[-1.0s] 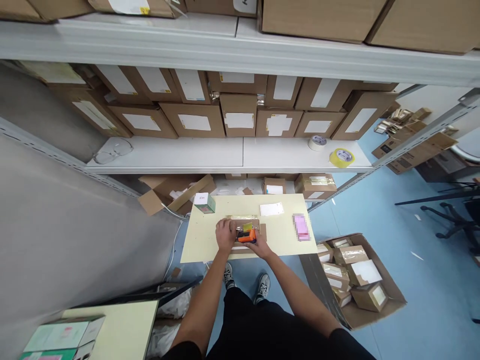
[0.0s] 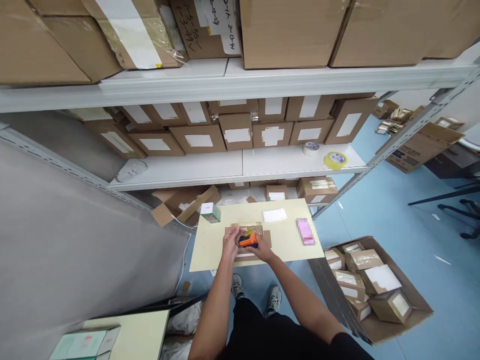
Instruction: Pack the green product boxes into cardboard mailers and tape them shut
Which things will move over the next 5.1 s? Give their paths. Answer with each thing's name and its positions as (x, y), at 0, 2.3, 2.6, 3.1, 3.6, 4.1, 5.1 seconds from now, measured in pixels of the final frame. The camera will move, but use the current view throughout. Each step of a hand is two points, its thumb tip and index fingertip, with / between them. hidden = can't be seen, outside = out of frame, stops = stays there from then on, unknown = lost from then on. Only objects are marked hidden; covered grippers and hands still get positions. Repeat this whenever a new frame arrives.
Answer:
orange and blue tape dispenser: (249, 240) hidden (247, 235) (240, 236) (238, 235) (249, 233) (282, 233)
left hand: (239, 226)/(238, 225) (231, 225)/(226, 219) (224, 229)/(220, 228) (221, 238)/(220, 238) unknown

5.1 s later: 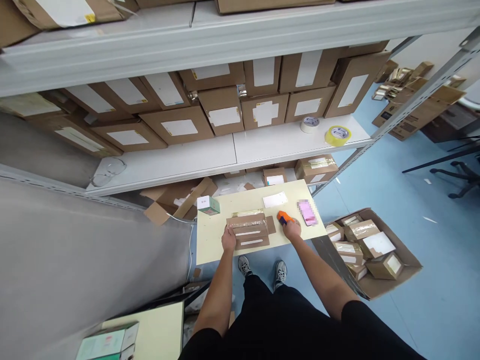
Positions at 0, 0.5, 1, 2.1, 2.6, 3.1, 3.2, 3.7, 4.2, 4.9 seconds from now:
small cardboard mailer box: (248, 231) (248, 231) (245, 234) (247, 223) (246, 222) (252, 225) (252, 227) (250, 232) (252, 241) (219, 337)
orange and blue tape dispenser: (284, 218) (293, 223) stops
left hand: (232, 225)/(231, 225) (232, 225)/(233, 225) (222, 224)/(225, 227) (236, 232)/(230, 221) (234, 235)/(224, 225) (229, 243)/(221, 237) (222, 238)/(219, 232) (248, 249)/(241, 235) (243, 254)/(244, 255) (232, 358)/(229, 359)
right hand: (284, 224)/(287, 224) (261, 223)/(264, 223) (260, 218)/(262, 225) (264, 227)/(263, 215) (264, 227)/(264, 217) (274, 236)/(272, 220) (276, 228)/(275, 215) (260, 236)/(260, 213) (260, 224)/(260, 225) (209, 314)/(194, 312)

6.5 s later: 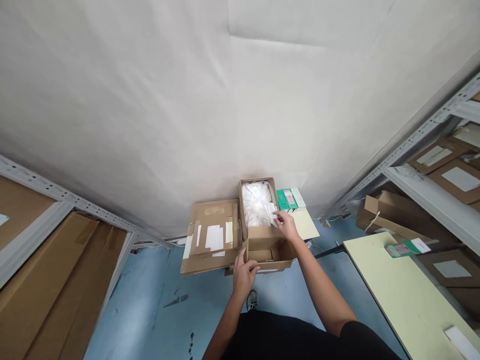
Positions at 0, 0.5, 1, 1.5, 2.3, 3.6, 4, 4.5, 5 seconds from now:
small cardboard mailer box: (269, 251) (330, 244) (426, 282) (457, 299) (432, 282) (429, 279) (426, 278) (434, 289) (391, 276)
green product box: (407, 248) (407, 248) (407, 248) (407, 248) (404, 233) (430, 278) (428, 276) (438, 290) (398, 280)
bunch of white packing filler: (273, 214) (336, 241) (434, 290) (462, 301) (447, 279) (447, 279) hidden hidden hidden
left hand: (255, 266)/(257, 265) (315, 259)/(315, 257) (398, 285)/(399, 283) (424, 288)/(427, 288) unknown
right hand: (276, 219)/(271, 213) (340, 259)/(334, 246) (469, 316)/(467, 301) outside (407, 235)/(411, 233) (472, 306)/(475, 321) (450, 293)/(460, 296) (459, 304)/(464, 296) (422, 291)/(419, 275)

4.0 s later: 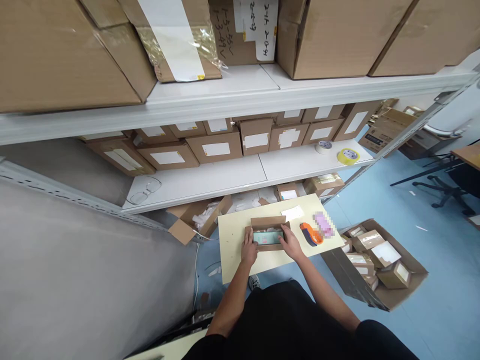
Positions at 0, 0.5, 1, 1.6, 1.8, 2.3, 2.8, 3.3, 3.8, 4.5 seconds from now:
small cardboard mailer box: (269, 235) (278, 248) (277, 316) outside outside outside outside outside (285, 291) (275, 245)
green product box: (268, 237) (280, 250) (281, 318) outside outside outside outside outside (288, 295) (276, 246)
white packing filler strips: hidden hidden hidden hidden hidden outside outside outside (289, 294) (277, 248)
left hand: (257, 251)/(258, 246) (272, 268)/(273, 266) (286, 354)/(287, 345) outside outside outside outside outside (287, 325)/(289, 321) (267, 260)/(263, 250)
right hand: (280, 236)/(280, 225) (289, 246)/(282, 234) (291, 306)/(276, 296) outside outside outside outside outside (312, 276)/(300, 265) (301, 254)/(292, 240)

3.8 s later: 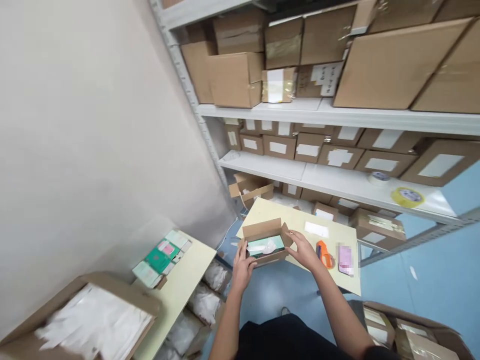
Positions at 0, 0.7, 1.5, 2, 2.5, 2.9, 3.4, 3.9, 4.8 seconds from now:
small cardboard mailer box: (265, 243) (280, 224) (278, 227) (279, 224) (281, 224) (281, 227) (282, 227) (283, 229) (278, 227)
orange and blue tape dispenser: (325, 255) (325, 255) (325, 255) (325, 255) (325, 255) (325, 255) (321, 248) (316, 243) (293, 232)
green product box: (265, 246) (280, 227) (280, 225) (280, 225) (280, 225) hidden hidden hidden hidden
white packing filler strips: (266, 247) (280, 228) (279, 230) (279, 230) hidden hidden hidden hidden hidden
left hand: (254, 263)/(256, 263) (269, 233)/(271, 227) (260, 238)/(269, 227) (262, 233)/(267, 229) (268, 224)/(276, 210) (268, 231)/(274, 224) (267, 240)/(272, 223) (269, 240)/(273, 224) (272, 241)/(275, 226)
right hand: (288, 246)/(284, 234) (293, 240)/(293, 227) (281, 250)/(286, 238) (286, 248)/(288, 234) (290, 241)/(298, 231) (308, 252)/(315, 242) (317, 255)/(319, 250) (313, 248)/(316, 244) (287, 233)/(290, 234)

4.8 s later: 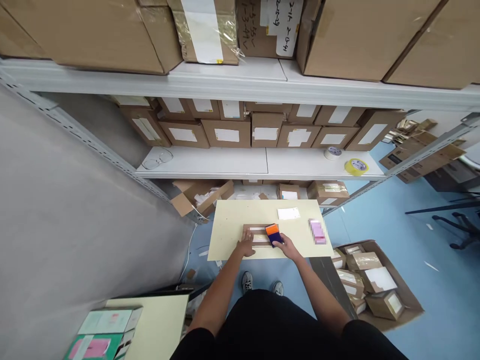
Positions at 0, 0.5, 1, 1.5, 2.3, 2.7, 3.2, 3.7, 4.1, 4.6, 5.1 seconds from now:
small cardboard mailer box: (259, 236) (260, 233) (259, 233) (259, 233) (259, 233) (259, 233) (259, 233) (258, 234) (261, 232) (263, 233) (237, 230)
orange and blue tape dispenser: (275, 234) (279, 243) (278, 246) (276, 242) (283, 234) (268, 235) (262, 233) (260, 233) (261, 234) (300, 235) (247, 226)
left hand: (256, 255)/(253, 233) (259, 233)/(260, 226) (277, 240)/(275, 245) (273, 234)/(273, 236) (252, 218)/(253, 220) (236, 228)/(238, 230) (239, 233)/(239, 236) (238, 231)/(242, 236) (247, 230)/(248, 230) (248, 229)/(250, 230) (224, 221)/(225, 223)
right hand: (273, 242)/(274, 240) (275, 252)/(274, 246) (276, 254)/(275, 249) (274, 250)/(276, 245) (281, 239)/(288, 238) (268, 238)/(272, 236) (261, 236)/(266, 232) (260, 234)/(263, 230) (260, 235)/(268, 233) (299, 235)/(309, 237) (244, 227)/(254, 228)

